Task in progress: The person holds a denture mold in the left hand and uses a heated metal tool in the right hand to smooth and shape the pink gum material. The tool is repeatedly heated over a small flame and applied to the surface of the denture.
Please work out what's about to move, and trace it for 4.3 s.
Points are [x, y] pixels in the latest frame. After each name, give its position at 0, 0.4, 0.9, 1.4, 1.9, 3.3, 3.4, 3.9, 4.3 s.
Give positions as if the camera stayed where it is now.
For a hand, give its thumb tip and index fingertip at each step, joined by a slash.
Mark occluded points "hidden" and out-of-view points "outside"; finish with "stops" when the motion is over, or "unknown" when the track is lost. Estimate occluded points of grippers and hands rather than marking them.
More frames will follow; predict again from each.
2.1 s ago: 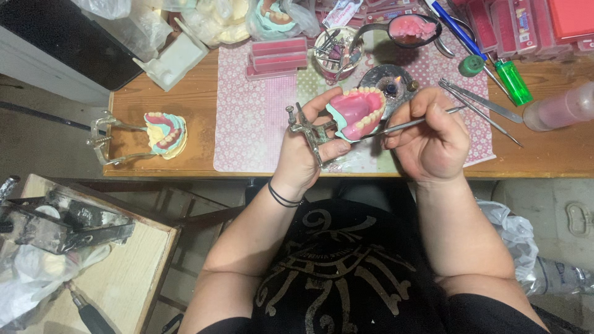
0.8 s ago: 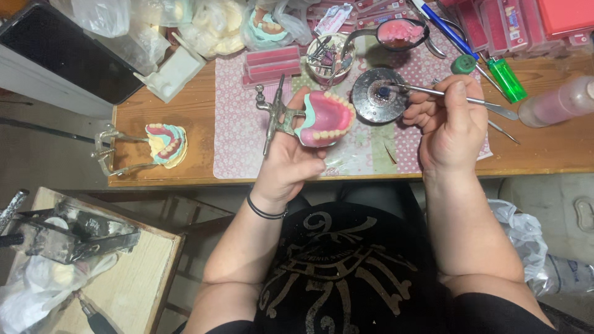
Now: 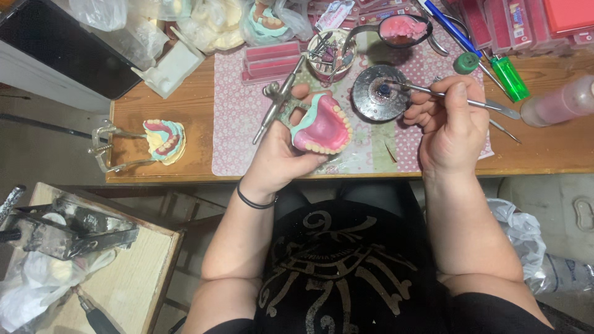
pink upper denture mold on metal articulator: [316, 122] [313, 110] [319, 80] [323, 90] stops
metal wax spatula: [438, 94] [442, 92] [465, 50] [456, 69] [401, 115] [441, 86] stops
left hand: [329, 156]/[308, 90] [333, 142]/[299, 70] [338, 117]/[309, 62] [336, 120]/[312, 71] [339, 117]/[313, 81] [334, 120]/[312, 81] [332, 120]/[311, 85] [332, 120]/[307, 92] [332, 119]/[313, 80]
right hand: [457, 83]/[439, 89] [468, 80]/[444, 86] [483, 36]/[465, 45] [484, 56]/[457, 64] [416, 110]/[404, 111] [455, 72]/[440, 82] stops

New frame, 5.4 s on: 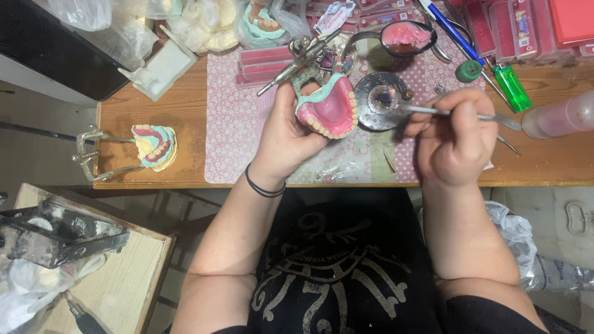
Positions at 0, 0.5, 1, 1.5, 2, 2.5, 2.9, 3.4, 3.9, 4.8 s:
metal wax spatula: [450, 113] [410, 131] [411, 131] [410, 133] [413, 132] [419, 129] [422, 130] [424, 130] [410, 146] [403, 156]
left hand: [335, 131]/[316, 89] [331, 138]/[313, 87] [333, 139]/[314, 78] [337, 148]/[316, 85] [336, 146]/[315, 69] [337, 143]/[321, 72] [339, 143]/[316, 75] [336, 146]/[310, 77] [337, 147]/[317, 82] [342, 147]/[320, 81]
right hand: [463, 101]/[442, 109] [426, 126]/[404, 129] [429, 125]/[407, 128] [428, 126]/[406, 131] [427, 124]/[408, 130] [428, 122]/[413, 127] [431, 124]/[415, 127] [434, 127]/[422, 126] [421, 151]/[399, 141] [415, 172]/[392, 154]

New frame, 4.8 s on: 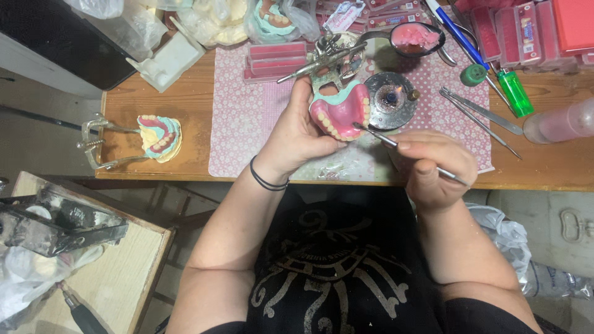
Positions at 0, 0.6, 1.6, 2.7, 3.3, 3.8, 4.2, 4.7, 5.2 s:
metal wax spatula: [411, 154] [400, 161] [390, 174] [396, 157] [449, 112] [454, 112] stops
left hand: [349, 144]/[329, 78] [347, 143]/[322, 97] [344, 138]/[314, 92] [349, 138]/[312, 66] [350, 136]/[305, 53] [357, 142]/[310, 48] [353, 139]/[318, 74] [350, 138]/[316, 81] [353, 138]/[325, 69]
right hand: [423, 169]/[399, 152] [398, 178]/[384, 154] [385, 195]/[373, 163] [392, 174]/[380, 148] [465, 105]/[448, 106] [465, 100]/[451, 105] stops

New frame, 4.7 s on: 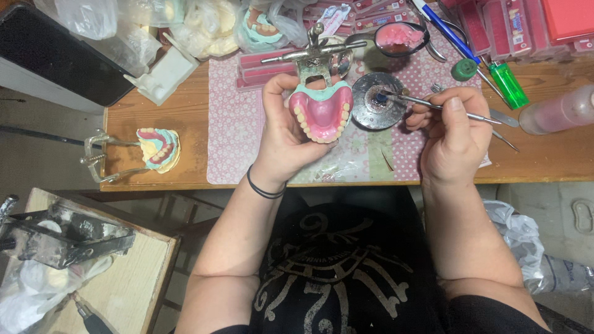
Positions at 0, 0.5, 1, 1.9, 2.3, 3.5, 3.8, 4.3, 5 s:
metal wax spatula: [442, 108] [441, 108] [439, 107] [464, 79] [460, 66] [426, 122] [444, 100] stops
left hand: [336, 140]/[299, 86] [338, 139]/[306, 74] [339, 136]/[305, 74] [342, 137]/[306, 78] [341, 139]/[304, 82] [341, 140]/[312, 84] [345, 140]/[310, 85] stops
right hand: [452, 99]/[439, 102] [451, 98]/[439, 101] [450, 98]/[438, 101] [479, 67]/[461, 72] [475, 55]/[460, 58] [430, 118]/[411, 114] [449, 84]/[437, 94] stops

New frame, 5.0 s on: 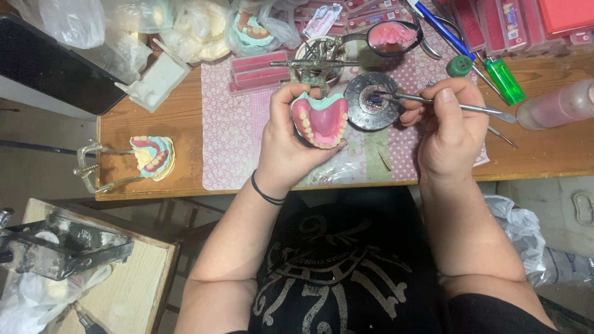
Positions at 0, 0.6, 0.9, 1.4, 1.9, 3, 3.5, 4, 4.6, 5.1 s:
metal wax spatula: [438, 102] [436, 103] [437, 103] [437, 104] [401, 139] [398, 137] [398, 137] [398, 142] stops
right hand: [442, 88]/[430, 96] [442, 90]/[430, 97] [441, 89]/[430, 96] [440, 91]/[429, 98] [402, 142]/[387, 135] [399, 137]/[386, 133] [399, 136]/[385, 132] [398, 144]/[384, 139] [399, 148]/[385, 141] [399, 150]/[384, 140]

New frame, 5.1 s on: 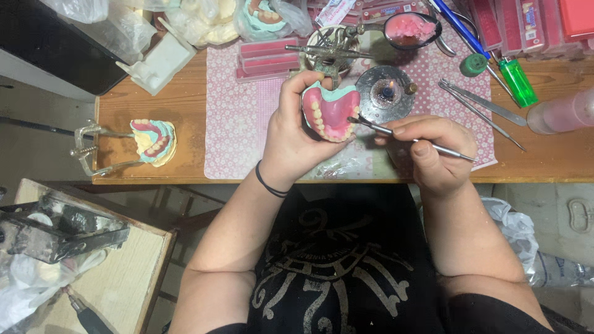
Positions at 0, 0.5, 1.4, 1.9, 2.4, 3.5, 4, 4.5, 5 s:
metal wax spatula: [412, 139] [404, 142] [400, 140] [403, 145] [391, 148] [387, 153] [456, 111] [456, 101] [455, 101]
left hand: [352, 136]/[318, 79] [355, 135]/[322, 79] [352, 135]/[329, 84] [353, 136]/[326, 84] [351, 134]/[323, 84] [351, 133]/[318, 82] [348, 133]/[314, 77] [352, 135]/[317, 69] [351, 131]/[313, 70]
right hand: [415, 146]/[398, 135] [406, 147]/[390, 137] [398, 146]/[385, 134] [403, 152]/[387, 141] [389, 158]/[375, 141] [384, 164]/[367, 145] [455, 95]/[442, 100] [461, 87]/[445, 92] [468, 87]/[448, 92]

